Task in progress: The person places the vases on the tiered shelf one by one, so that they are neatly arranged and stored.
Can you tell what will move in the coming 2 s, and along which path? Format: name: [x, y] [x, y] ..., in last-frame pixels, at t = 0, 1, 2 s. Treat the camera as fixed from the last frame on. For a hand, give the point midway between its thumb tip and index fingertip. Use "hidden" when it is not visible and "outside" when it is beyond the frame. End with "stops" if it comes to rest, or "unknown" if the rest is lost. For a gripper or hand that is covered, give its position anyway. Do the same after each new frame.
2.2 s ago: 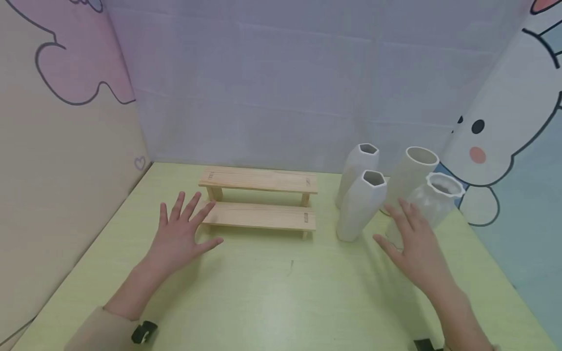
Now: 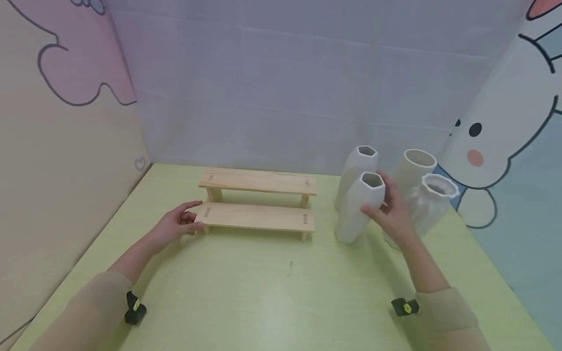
white faceted vase with pentagonal mouth: [359, 208] [361, 207] [352, 196]
right hand: [369, 189] [369, 187] [360, 171]

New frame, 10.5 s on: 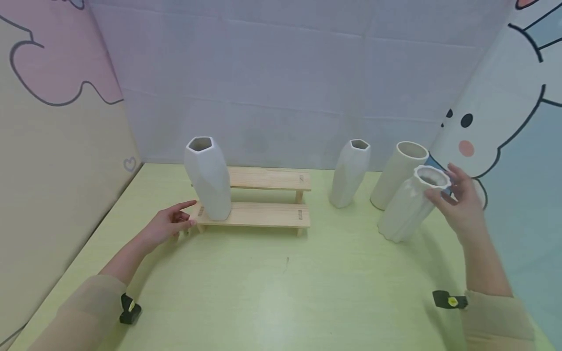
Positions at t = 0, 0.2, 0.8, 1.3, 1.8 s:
right hand: [438, 177] [437, 178] [429, 176] [429, 176] [424, 173]

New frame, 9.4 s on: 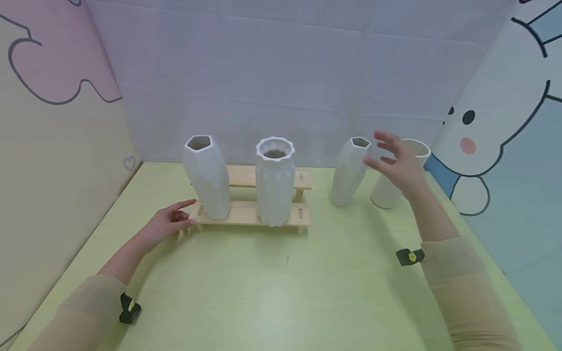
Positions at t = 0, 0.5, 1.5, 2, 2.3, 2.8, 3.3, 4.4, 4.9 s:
white faceted vase with pentagonal mouth: [350, 172] [350, 172] [350, 171] [349, 171] [348, 171] [346, 170] [345, 160] [326, 130] [309, 119]
right hand: [368, 145] [363, 149] [356, 148] [355, 148] [354, 147] [353, 145] [350, 132] [335, 101] [317, 87]

